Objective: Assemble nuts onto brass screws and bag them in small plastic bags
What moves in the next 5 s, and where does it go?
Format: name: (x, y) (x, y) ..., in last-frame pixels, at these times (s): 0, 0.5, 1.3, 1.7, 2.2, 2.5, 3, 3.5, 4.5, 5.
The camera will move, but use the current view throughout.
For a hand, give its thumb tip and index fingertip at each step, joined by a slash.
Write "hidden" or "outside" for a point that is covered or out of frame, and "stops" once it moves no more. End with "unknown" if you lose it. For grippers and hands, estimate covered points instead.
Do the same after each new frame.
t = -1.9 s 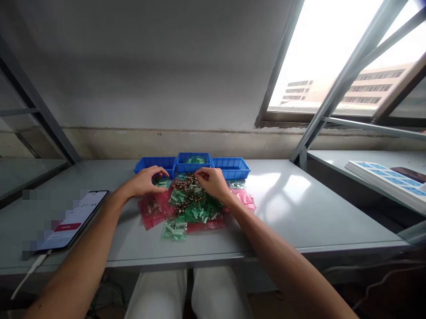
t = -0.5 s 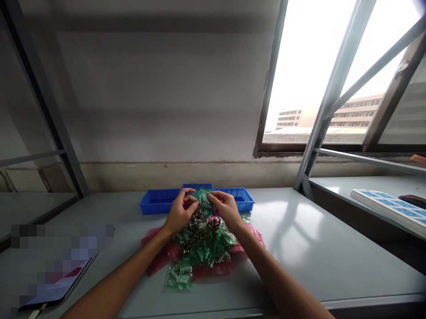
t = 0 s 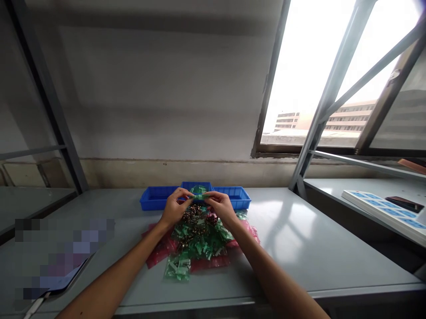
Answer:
small green plastic bag: hidden hidden hidden hidden hidden hidden hidden hidden (199, 210) (199, 201)
left hand: (193, 198)/(193, 199) (189, 196)/(193, 199) (192, 200)/(192, 200) (192, 198)/(188, 195) (189, 194)/(188, 194) (191, 201)/(193, 199) (188, 212)/(197, 208) (189, 214)/(194, 214) (190, 212)/(195, 212) (199, 203)/(196, 203)
right hand: (205, 199)/(202, 196) (210, 200)/(202, 197) (206, 201)/(205, 198) (202, 202)/(203, 199) (207, 190)/(207, 191) (204, 195)/(203, 190) (205, 206)/(199, 205) (199, 223)/(195, 212) (205, 213)/(196, 200) (203, 202)/(202, 191)

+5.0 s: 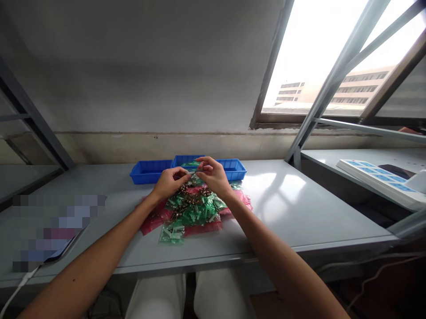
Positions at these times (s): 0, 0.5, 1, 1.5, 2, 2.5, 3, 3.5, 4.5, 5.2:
small green plastic bag: (193, 173) (190, 172) (191, 167) (190, 166) (189, 168) (189, 169) (202, 159) (191, 163) hidden hidden
left hand: (192, 175)/(190, 175) (188, 169)/(184, 172) (187, 168)/(186, 169) (188, 169)/(186, 169) (183, 165)/(185, 164) (186, 169)/(185, 165) (186, 175)/(188, 175) (187, 182)/(190, 181) (181, 184)/(189, 181) (177, 184)/(188, 181)
right hand: (197, 173)/(196, 162) (195, 171)/(195, 172) (196, 169)/(198, 171) (197, 167)/(198, 169) (197, 169)/(194, 168) (193, 177)/(194, 174) (209, 157)/(209, 157) (202, 164)/(200, 164) (196, 186)/(191, 178) (199, 185)/(192, 174)

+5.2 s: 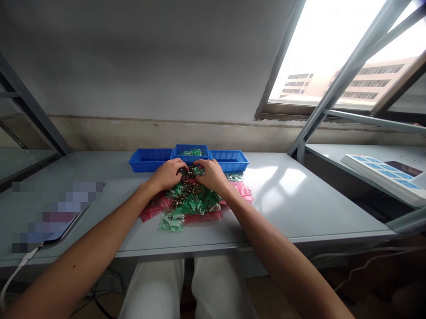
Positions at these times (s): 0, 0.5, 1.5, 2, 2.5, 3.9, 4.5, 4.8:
small green plastic bag: (197, 170) (196, 161) (192, 157) (192, 158) (191, 158) (210, 135) (190, 152) hidden
left hand: (178, 173)/(188, 171) (180, 173)/(189, 169) (190, 158)/(186, 162) (189, 158)/(185, 160) (184, 160)/(185, 161) (189, 176)/(191, 171) (189, 176)/(192, 171) (177, 175)/(190, 170)
right hand: (200, 175)/(193, 163) (204, 167)/(195, 154) (200, 158)/(199, 153) (199, 159)/(199, 156) (202, 161)/(199, 159) (215, 140)/(219, 131) (197, 158)/(194, 160) (194, 161)/(193, 163)

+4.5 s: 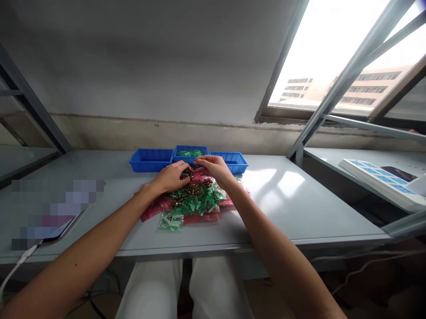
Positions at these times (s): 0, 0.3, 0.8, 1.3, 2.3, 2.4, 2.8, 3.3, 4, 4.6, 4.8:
small green plastic bag: hidden hidden (182, 169) (189, 161) stops
left hand: (189, 177)/(192, 172) (177, 175)/(190, 171) (177, 172)/(187, 169) (184, 158)/(183, 156) (191, 163)/(187, 161) (191, 161)/(186, 160) (190, 162)/(186, 159) (191, 163)/(187, 160) (183, 159)/(188, 159) (189, 165)/(185, 161) (189, 164)/(185, 161)
right hand: (197, 160)/(195, 161) (195, 163)/(193, 164) (195, 163)/(193, 165) (197, 163)/(195, 159) (198, 160)/(197, 155) (198, 159)/(197, 152) (198, 161)/(197, 160) (201, 163)/(199, 162) (204, 159)/(197, 158) stops

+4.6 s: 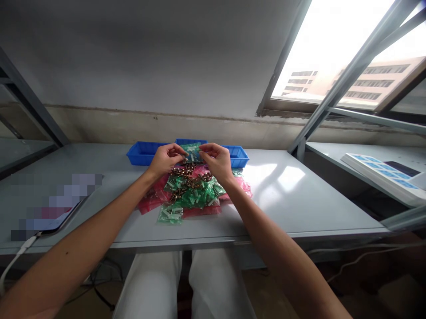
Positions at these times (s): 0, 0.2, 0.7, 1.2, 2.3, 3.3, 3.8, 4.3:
small green plastic bag: (191, 152) (191, 152) (189, 154) (206, 139) (191, 144) hidden hidden hidden
small green plastic bag: hidden hidden hidden hidden (176, 182) (175, 179) (176, 168) (180, 151)
left hand: (188, 158)/(185, 154) (189, 157)/(184, 154) (186, 154)/(182, 152) (191, 165)/(190, 164) (176, 190)/(179, 177) (173, 188)/(178, 175) (177, 172)/(172, 167) (179, 151)/(171, 154)
right hand: (201, 152)/(199, 149) (200, 152)/(199, 150) (195, 157)/(194, 157) (211, 140)/(210, 140) (204, 153)/(199, 150) (198, 160)/(191, 158) (197, 160)/(191, 158) (190, 158)/(188, 152)

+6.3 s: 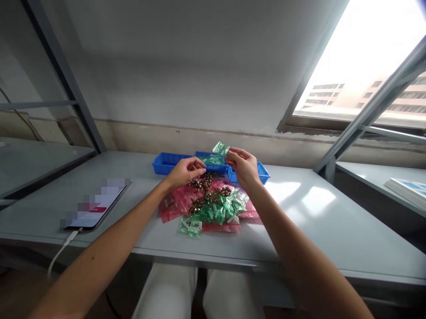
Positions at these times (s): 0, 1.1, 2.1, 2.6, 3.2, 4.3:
small green plastic bag: (221, 151) (211, 158) hidden hidden hidden hidden
small pale green plastic bag: (190, 227) (190, 227) (198, 196) (209, 172) stops
left hand: (206, 171)/(205, 168) (192, 225)/(191, 206) (199, 192)/(197, 193) (211, 168)/(205, 169) (209, 174)/(205, 173) (208, 169)/(206, 172)
right hand: (226, 152)/(226, 150) (215, 174)/(212, 171) (220, 177)/(214, 177) (218, 174)/(215, 170) (212, 175)/(214, 179) (217, 173)/(218, 174)

